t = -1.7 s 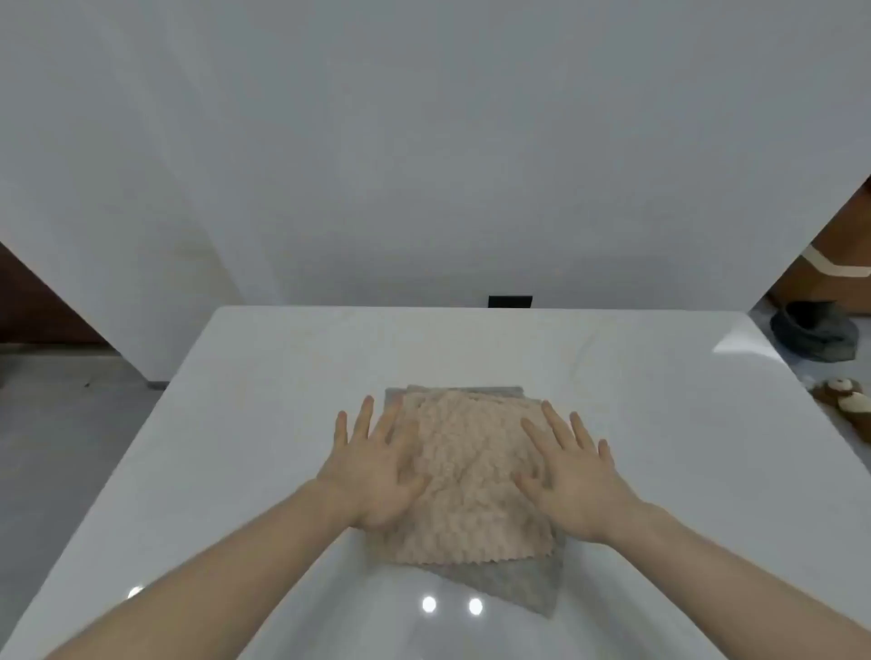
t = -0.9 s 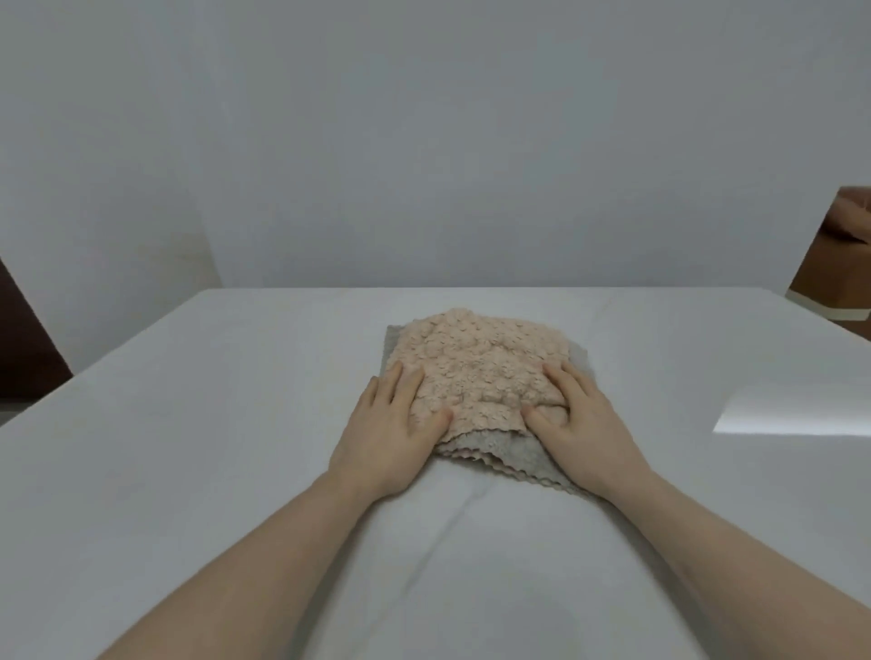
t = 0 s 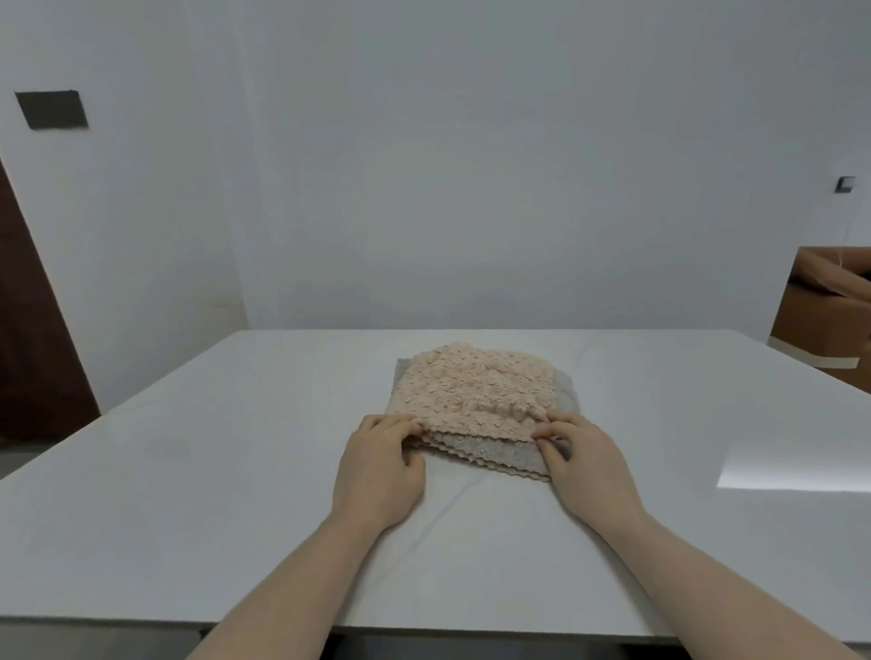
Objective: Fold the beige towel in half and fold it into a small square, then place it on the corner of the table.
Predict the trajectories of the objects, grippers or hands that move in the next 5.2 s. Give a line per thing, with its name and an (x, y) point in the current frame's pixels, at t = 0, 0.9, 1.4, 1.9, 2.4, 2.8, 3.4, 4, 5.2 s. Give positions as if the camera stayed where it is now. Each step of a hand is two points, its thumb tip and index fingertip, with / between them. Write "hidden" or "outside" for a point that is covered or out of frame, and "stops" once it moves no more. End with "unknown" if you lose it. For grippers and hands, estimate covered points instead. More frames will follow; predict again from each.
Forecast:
beige textured towel: (476, 391) (483, 385) (482, 400) (469, 405) (433, 498) (436, 523) (438, 515) (438, 533) (446, 518)
left hand: (409, 454)/(425, 428) (402, 422)/(412, 423) (386, 451)/(408, 440) (329, 380)/(347, 365) (303, 295)/(283, 327) (327, 363)/(326, 390) (310, 426)/(327, 424) (304, 555)/(305, 549) (395, 494)/(366, 450)
right hand: (541, 441)/(531, 442) (575, 414)/(562, 404) (583, 443)/(563, 426) (612, 409)/(589, 406) (580, 318)/(571, 320) (547, 376)/(542, 380) (563, 439)/(551, 441) (584, 571)/(567, 569) (497, 513)/(512, 458)

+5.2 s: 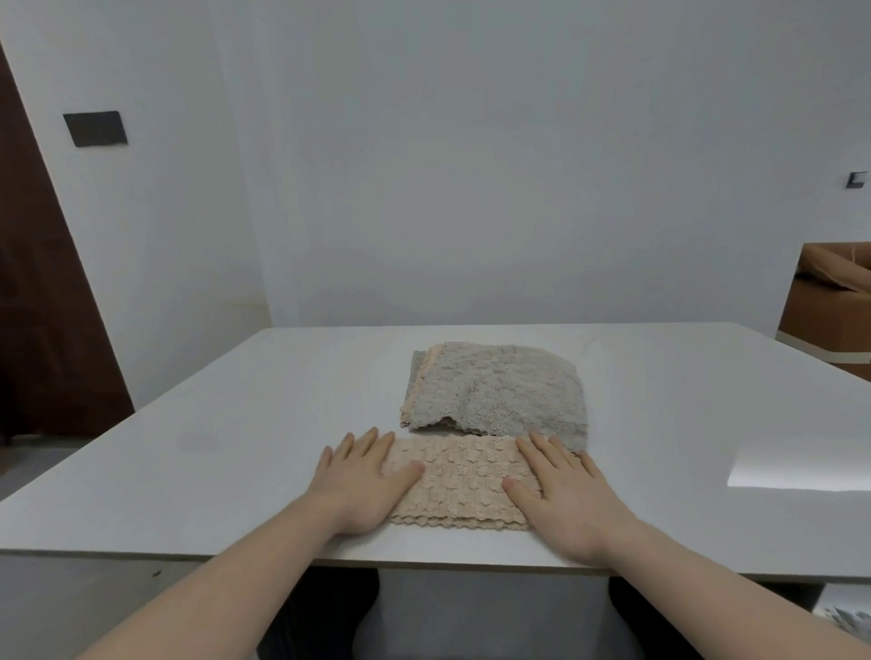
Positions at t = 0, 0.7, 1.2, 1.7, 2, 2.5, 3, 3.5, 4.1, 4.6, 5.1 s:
beige textured towel: (463, 480) (455, 480) (453, 479) (401, 468) (398, 469) (397, 472) (395, 472) (402, 472) (402, 473) (394, 473) (391, 472)
left hand: (418, 460)/(390, 426) (380, 460)/(355, 431) (367, 451)/(355, 431) (355, 438)/(367, 452) (359, 437)/(354, 466) (371, 454)/(358, 465) (352, 451)/(352, 431) (397, 476)/(387, 432) (380, 486)/(351, 446) (365, 483)/(356, 447) (365, 497)/(356, 452)
right hand: (508, 474)/(521, 431) (540, 455)/(548, 444) (520, 421)/(528, 424) (389, 404)/(397, 398) (443, 449)/(439, 439) (428, 472)/(428, 443) (417, 479)/(424, 437) (417, 483)/(430, 436) (429, 497)/(445, 450) (427, 499)/(443, 447) (420, 518)/(422, 466)

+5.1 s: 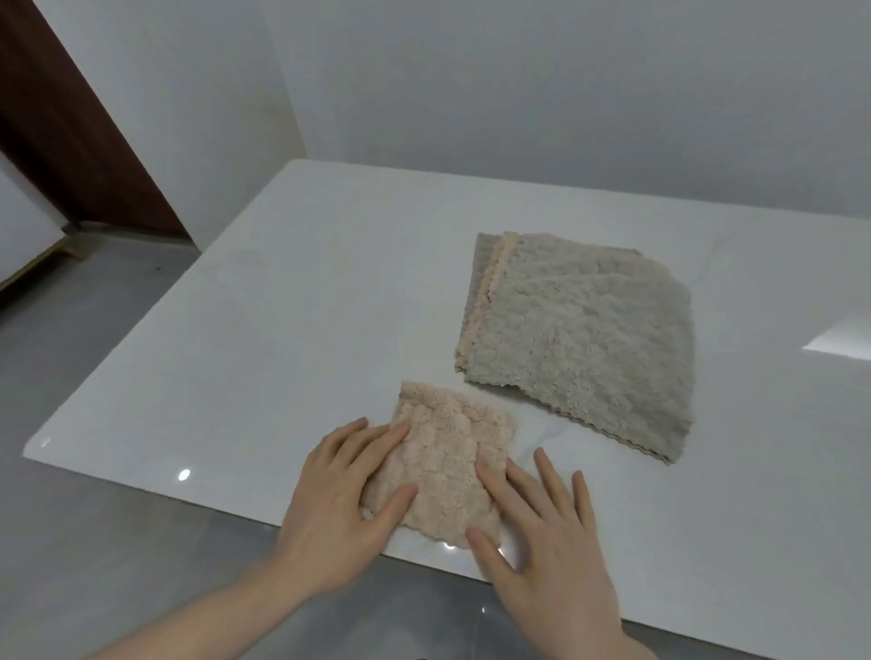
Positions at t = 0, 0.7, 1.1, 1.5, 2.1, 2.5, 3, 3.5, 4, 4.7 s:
beige textured towel: (444, 461) (408, 456) (336, 348) (182, 249) (160, 226) (159, 214) (167, 215) (210, 204) (316, 195) (348, 193)
left hand: (413, 486)/(404, 425) (278, 477)/(310, 339) (190, 325)/(210, 227) (34, 204)/(56, 139) (28, 202)/(59, 167) (51, 174)/(77, 147) (57, 148)/(89, 135) (119, 145)/(159, 140) (261, 144)/(294, 147) (264, 191)/(310, 178)
right hand: (472, 530)/(479, 461) (482, 484)/(522, 416) (378, 347)/(390, 322) (172, 229)/(197, 222) (146, 186)/(170, 185) (125, 179)/(152, 183) (119, 176)/(149, 185) (182, 171)/(207, 177) (297, 168)/(328, 176) (297, 200)/(340, 191)

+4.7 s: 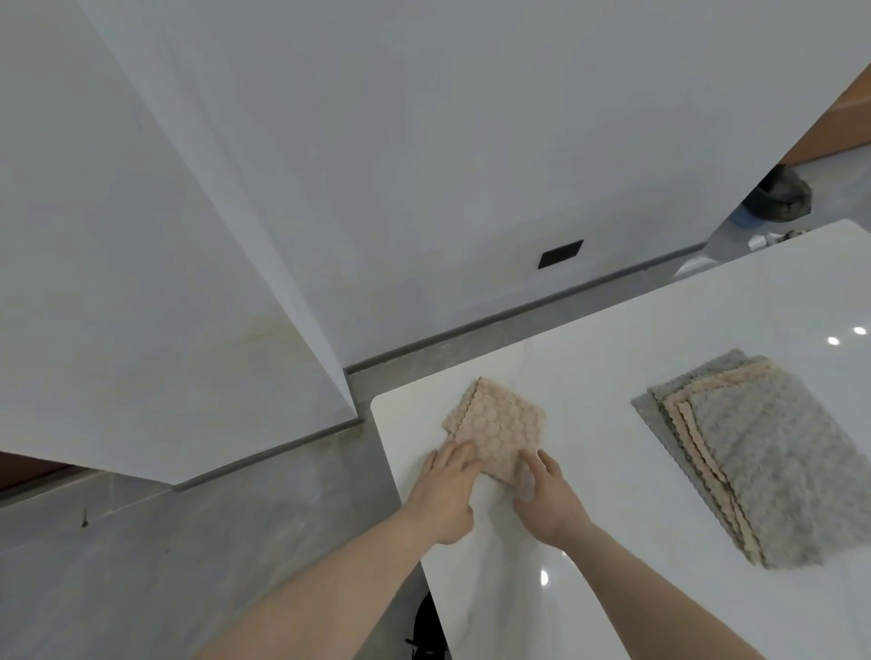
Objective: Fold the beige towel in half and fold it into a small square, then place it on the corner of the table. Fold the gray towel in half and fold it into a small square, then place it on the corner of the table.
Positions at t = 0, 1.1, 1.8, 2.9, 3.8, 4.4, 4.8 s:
left hand: (460, 503)/(479, 451) outside outside outside outside/(853, 565) (845, 594)/(820, 553) (846, 604)/(820, 568)
right hand: (521, 502)/(524, 451) outside outside outside outside outside/(861, 528) outside

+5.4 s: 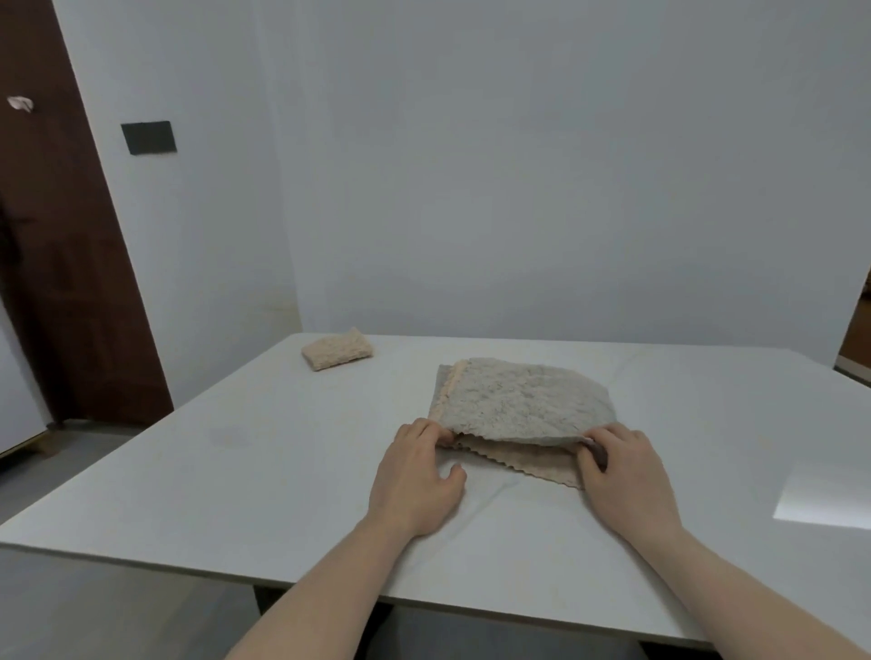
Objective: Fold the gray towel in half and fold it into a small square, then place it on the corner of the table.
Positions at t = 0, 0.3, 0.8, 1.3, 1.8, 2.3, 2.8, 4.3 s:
gray textured towel: (528, 403) (524, 408) (524, 406) (522, 423) (510, 404) (535, 512) (521, 482) (520, 502)
left hand: (456, 464)/(454, 443) (436, 447)/(442, 427) (441, 439)/(445, 441) (436, 459)/(441, 466) (381, 329)/(358, 376) (415, 382)/(408, 414) (432, 388)/(437, 388) (418, 517)/(407, 520)
right hand: (585, 451)/(579, 451) (593, 440)/(579, 434) (605, 438)/(597, 441) (622, 467)/(615, 466) (669, 367)/(646, 362) (646, 387)/(642, 400) (628, 403)/(613, 400) (657, 562)/(643, 565)

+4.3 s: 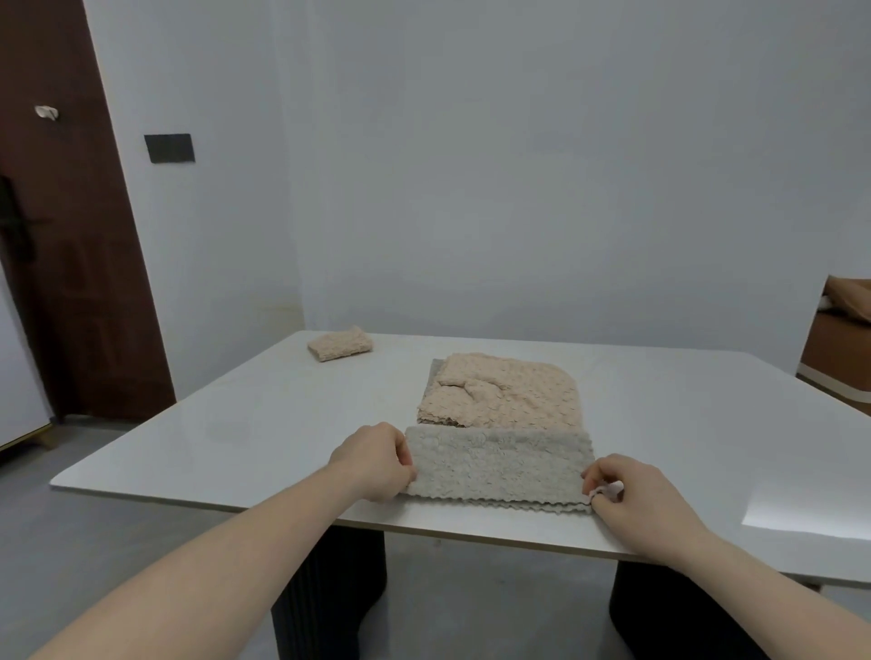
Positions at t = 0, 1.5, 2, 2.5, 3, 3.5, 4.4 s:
gray textured towel: (499, 467) (521, 470) (506, 473) (506, 473) (513, 467) (475, 465) (467, 468)
left hand: (413, 469)/(405, 470) (479, 468)/(467, 434) (434, 447)/(424, 429) (433, 448)/(424, 438) (429, 446)/(419, 435) (424, 444)/(428, 434) (437, 441)/(434, 447)
right hand: (604, 500)/(592, 501) (575, 446)/(585, 440) (581, 455)/(589, 443) (580, 456)/(591, 463) (577, 427)/(595, 411) (487, 406)/(503, 387) (499, 434)/(497, 423)

